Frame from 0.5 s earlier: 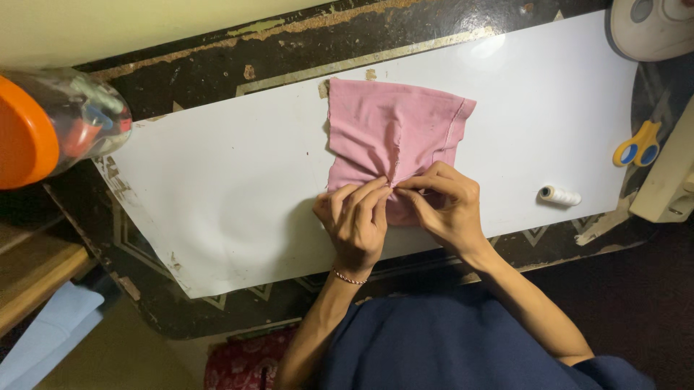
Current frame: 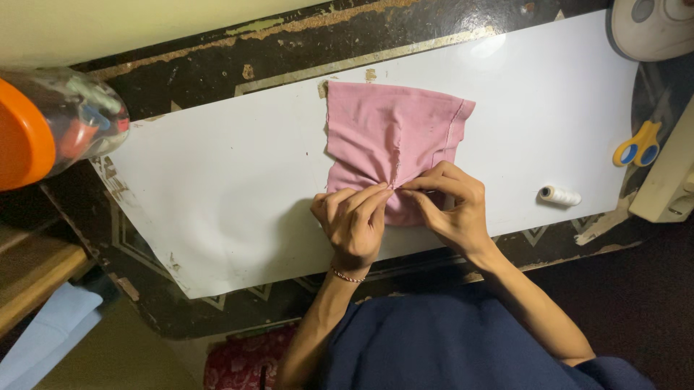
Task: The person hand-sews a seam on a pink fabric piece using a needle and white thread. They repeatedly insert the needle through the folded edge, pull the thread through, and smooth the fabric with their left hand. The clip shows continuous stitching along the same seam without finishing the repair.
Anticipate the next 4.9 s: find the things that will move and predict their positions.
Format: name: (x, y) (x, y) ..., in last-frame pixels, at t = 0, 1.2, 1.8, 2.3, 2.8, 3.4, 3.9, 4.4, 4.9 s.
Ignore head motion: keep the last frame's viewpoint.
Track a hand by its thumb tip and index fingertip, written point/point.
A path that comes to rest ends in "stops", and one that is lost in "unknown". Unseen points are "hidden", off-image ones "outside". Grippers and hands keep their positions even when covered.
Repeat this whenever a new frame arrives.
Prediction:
pink fabric piece: (395, 152) (396, 152) (399, 153) (399, 155) (401, 157) (399, 158) (401, 161) stops
sewing needle with white thread: (397, 188) (398, 190) (400, 190) (398, 187) (425, 196) (412, 212) (426, 192) (408, 205) (421, 198)
left hand: (387, 186)/(383, 190) (392, 190)/(383, 191) (396, 188)/(386, 184) (391, 186)/(391, 184) (350, 181)/(350, 177) (401, 193)/(404, 172) (411, 205)/(412, 194) (404, 194)/(406, 192) (421, 203)/(415, 199)
right hand: (411, 193)/(409, 183) (411, 193)/(407, 185) (408, 191)/(406, 183) (402, 192)/(404, 181) (436, 199)/(427, 197) (423, 220)/(418, 212) (440, 192)/(434, 195) (420, 217)/(414, 205) (426, 214)/(428, 191)

